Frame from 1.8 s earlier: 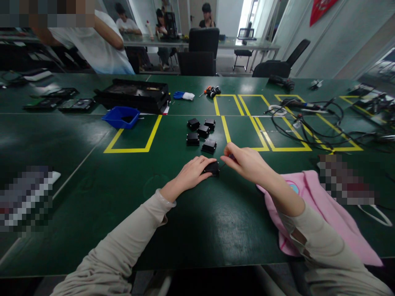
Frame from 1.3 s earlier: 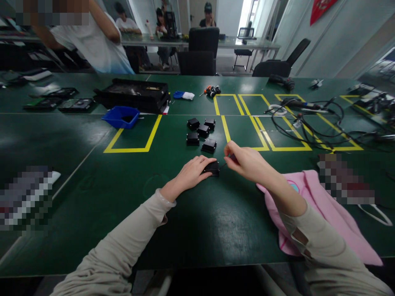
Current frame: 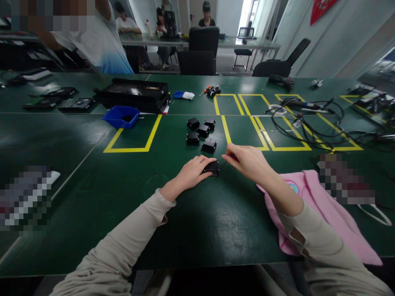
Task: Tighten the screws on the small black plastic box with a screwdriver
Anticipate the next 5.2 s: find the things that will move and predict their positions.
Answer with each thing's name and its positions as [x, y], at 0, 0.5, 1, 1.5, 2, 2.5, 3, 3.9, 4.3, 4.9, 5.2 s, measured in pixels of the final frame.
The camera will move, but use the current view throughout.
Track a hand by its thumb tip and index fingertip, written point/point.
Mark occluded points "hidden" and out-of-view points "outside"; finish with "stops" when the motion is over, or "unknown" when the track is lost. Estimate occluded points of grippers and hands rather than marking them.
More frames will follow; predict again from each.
right hand: [224, 157]/[228, 158] [224, 156]/[224, 154] [224, 156]/[222, 151] [224, 157]/[222, 152] [223, 157]/[221, 154] [223, 158]/[222, 154] [225, 157]/[223, 154] stops

